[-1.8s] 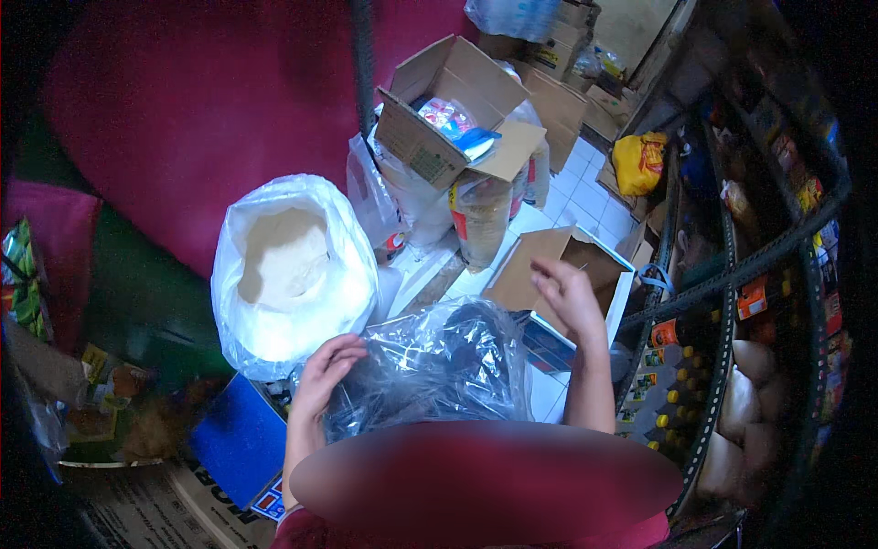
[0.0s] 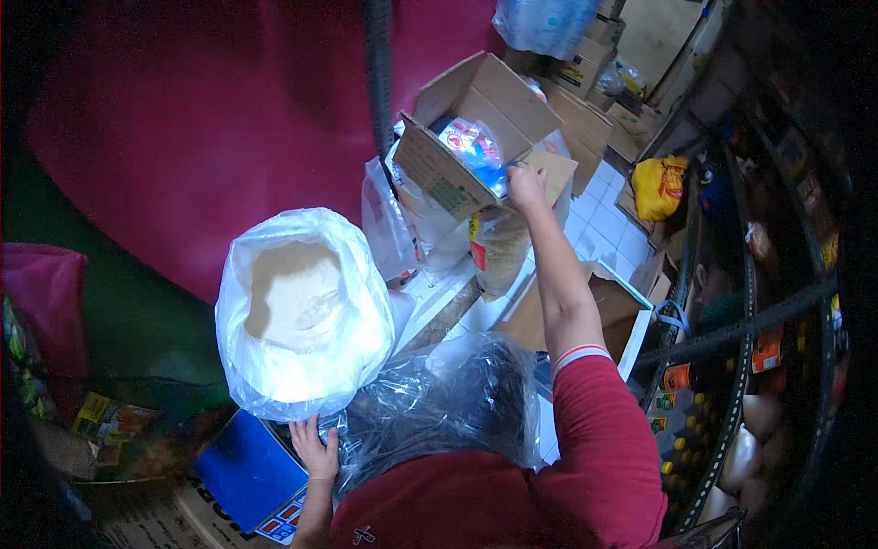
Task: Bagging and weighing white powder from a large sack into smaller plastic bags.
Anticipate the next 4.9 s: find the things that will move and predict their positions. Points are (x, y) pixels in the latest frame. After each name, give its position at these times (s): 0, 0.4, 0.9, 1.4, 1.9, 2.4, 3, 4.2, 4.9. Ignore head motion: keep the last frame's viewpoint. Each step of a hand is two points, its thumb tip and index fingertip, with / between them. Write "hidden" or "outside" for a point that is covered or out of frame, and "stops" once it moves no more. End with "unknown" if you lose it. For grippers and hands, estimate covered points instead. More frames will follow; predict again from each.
small clear plastic bag: (494, 178) (498, 180) (507, 177) (530, 157) (452, 299) (402, 382) (385, 401) (410, 389) (391, 385)
left hand: (334, 432)/(313, 415) (334, 432)/(312, 417) (334, 434)/(313, 416) (325, 439)/(313, 420) (415, 407)/(394, 349) (315, 345)/(324, 331) (296, 376)/(303, 375) (399, 405)/(393, 397) (355, 409)/(346, 391)
right hand: (509, 178)/(507, 172) (510, 173)/(516, 175) (521, 163)/(519, 170) (575, 155)/(572, 153) (484, 283)/(471, 274) (462, 344)/(461, 331) (451, 388)/(433, 382) (411, 392)/(403, 386) (443, 342)/(440, 337)

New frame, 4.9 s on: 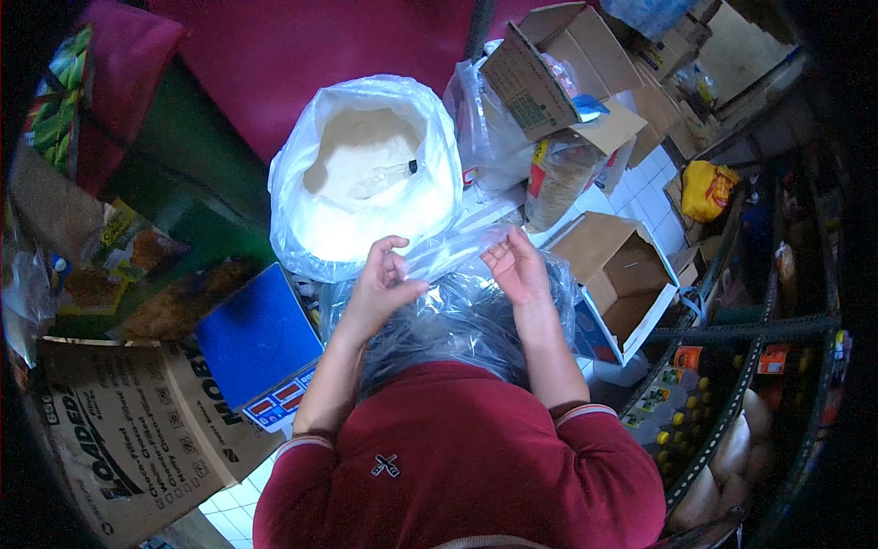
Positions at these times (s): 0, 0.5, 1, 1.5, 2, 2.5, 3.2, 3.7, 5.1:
small clear plastic bag: (450, 254) (391, 268) (427, 313) (423, 308) (420, 304) (404, 306) (396, 294) (379, 219) (271, 276)
clear cut plastic bottle scoop: (384, 178) (384, 178) (384, 178) (384, 180) (408, 167) (395, 194) (344, 175) (376, 136) (363, 176)
left hand: (411, 265)/(406, 246) (356, 286)/(345, 254) (392, 329)/(402, 321) (386, 311)/(397, 301) (398, 325)/(409, 309) (368, 322)/(377, 308) (360, 323)/(362, 300) (347, 213)/(355, 206) (253, 305)/(237, 245)
right hand: (506, 229)/(503, 224) (431, 272)/(432, 258) (396, 213)/(388, 200) (394, 169)/(390, 162) (432, 154)/(433, 149) (416, 196)/(409, 189) (356, 187)/(356, 164) (413, 154)/(404, 128) (403, 161)/(386, 150)

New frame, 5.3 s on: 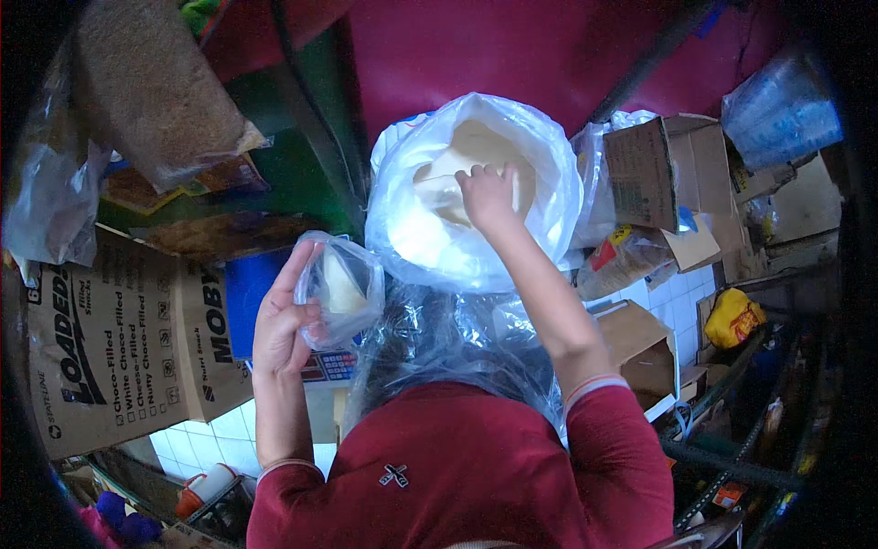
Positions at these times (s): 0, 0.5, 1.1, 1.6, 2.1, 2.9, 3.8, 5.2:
small clear plastic bag: (340, 288) (349, 279) (353, 287) (353, 304) (381, 303) (468, 204) (437, 227) (456, 213)
clear cut plastic bottle scoop: (442, 185) (437, 160) (464, 178) (425, 169) (423, 184) (519, 148) (508, 157) (492, 153)
left hand: (319, 317)/(313, 247) (323, 310)/(312, 241) (325, 319)/(317, 251) (331, 338)/(331, 276) (352, 340)/(360, 271) (456, 185)/(454, 141) (413, 247)/(415, 190) (448, 201)/(432, 156)
right hand: (478, 188)/(468, 178) (463, 161)/(462, 148) (492, 179)/(489, 169) (447, 179)/(447, 171) (435, 200)/(436, 186) (550, 183)/(545, 160) (525, 160)/(524, 152) (524, 182)/(521, 160)

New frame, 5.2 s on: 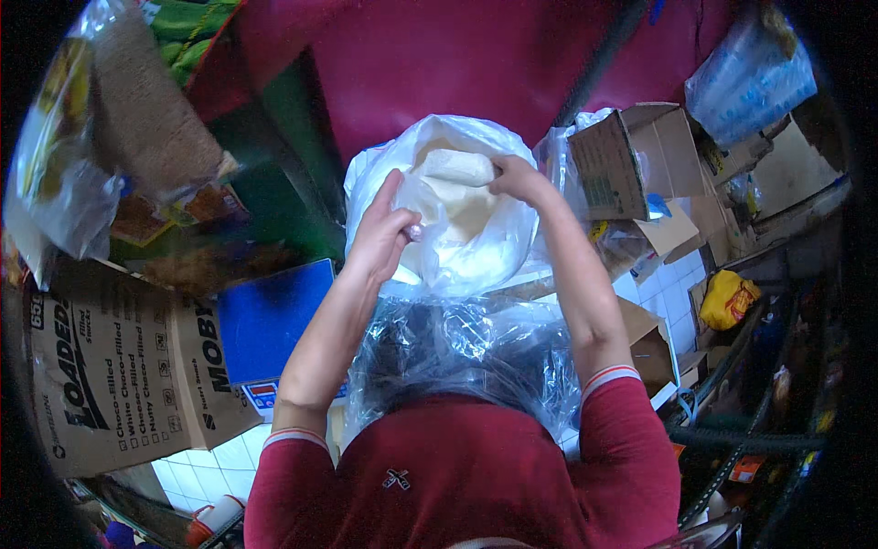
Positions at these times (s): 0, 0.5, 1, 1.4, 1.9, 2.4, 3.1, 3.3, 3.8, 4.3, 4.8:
small clear plastic bag: (425, 226) (435, 235) (345, 281) (275, 318) (265, 317) (279, 320) (278, 326) (280, 328) (277, 342) (262, 331) (272, 329)
clear cut plastic bottle scoop: (458, 167) (435, 191) (453, 194) (452, 196) (406, 198) (452, 194) (425, 201) (369, 238) (253, 332) (340, 256) (432, 188)
left hand: (415, 216)/(399, 176) (412, 222)/(397, 177) (322, 303)/(312, 233) (258, 349)/(232, 294) (246, 348)/(220, 305) (260, 334)/(245, 288) (268, 344)/(249, 293) (274, 350)/(255, 295) (271, 358)/(249, 307) (256, 355)/(230, 307) (266, 356)/(240, 313)
right hand: (491, 191)/(487, 172) (447, 188)/(439, 182) (498, 190)/(483, 172) (464, 184)/(462, 181) (420, 209)/(421, 195) (483, 214)/(479, 196) (469, 218)/(459, 197) (422, 246)/(411, 219) (270, 307)/(264, 297) (402, 250)/(381, 223) (473, 213)/(470, 181)

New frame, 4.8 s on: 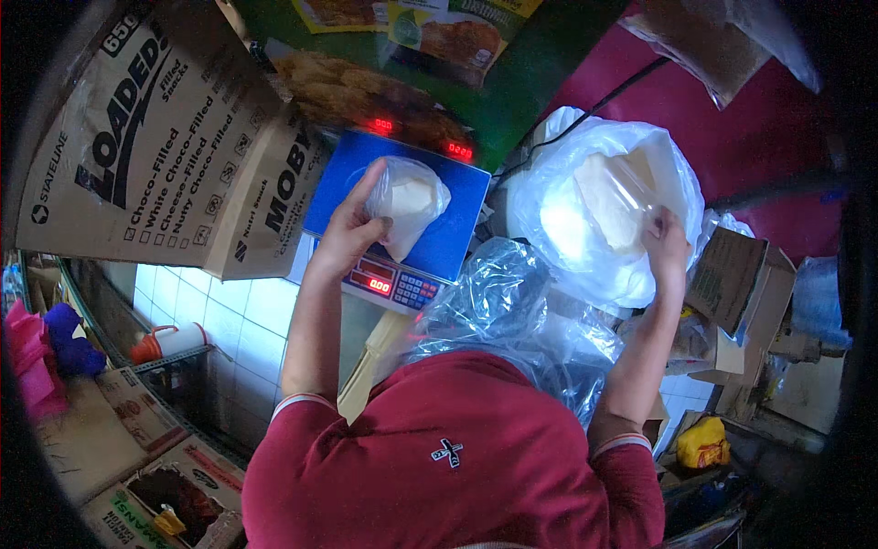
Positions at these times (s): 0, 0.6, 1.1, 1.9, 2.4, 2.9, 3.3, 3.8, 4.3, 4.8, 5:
clear cut plastic bottle scoop: (628, 188) (606, 222) stops
left hand: (384, 226)/(381, 166) (388, 222)/(387, 166) (381, 224)/(379, 167) (376, 227)/(374, 169) (376, 226)/(376, 170) (389, 226)/(390, 167) (387, 223)/(387, 166) (386, 225)/(388, 167) (377, 233)/(385, 170) (373, 198)/(375, 146) (361, 186)/(368, 141)
right hand: (638, 232)/(650, 205) (416, 194)/(414, 189) (414, 199)/(408, 195) (413, 199)/(404, 188) (418, 196)/(419, 190) (443, 181)/(439, 181) (421, 200)/(413, 194) (419, 197)/(415, 189) (531, 203)/(529, 207) (651, 416)/(650, 414) (616, 422)/(616, 421)

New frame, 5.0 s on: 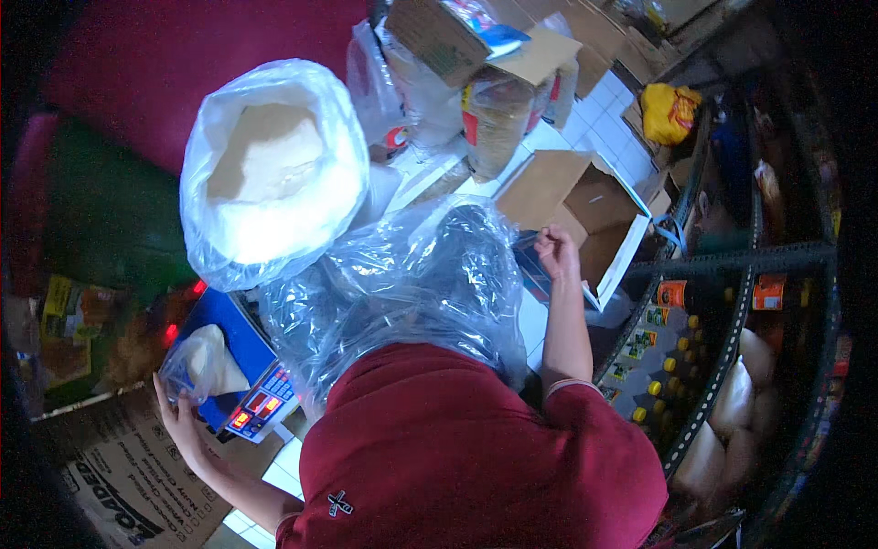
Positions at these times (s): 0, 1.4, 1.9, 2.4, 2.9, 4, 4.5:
clear cut plastic bottle scoop: (295, 178) (295, 178) (295, 178) (295, 178) (295, 178) (293, 160) (239, 190)
open blue and white cardboard box: (576, 222) (576, 222) (578, 225) (548, 211) stops
left hand: (179, 393)/(155, 372) (186, 383)/(177, 371) (184, 376)/(176, 366) (195, 381)/(184, 366) (199, 388)/(186, 373) (197, 390)/(185, 378) (193, 391)/(181, 381)
right hand: (552, 228)/(551, 227) (579, 224)/(577, 228) (520, 257)/(517, 253) (575, 209)/(601, 204) (371, 130)/(369, 96) (296, 144)/(295, 139) (244, 183)/(248, 178)

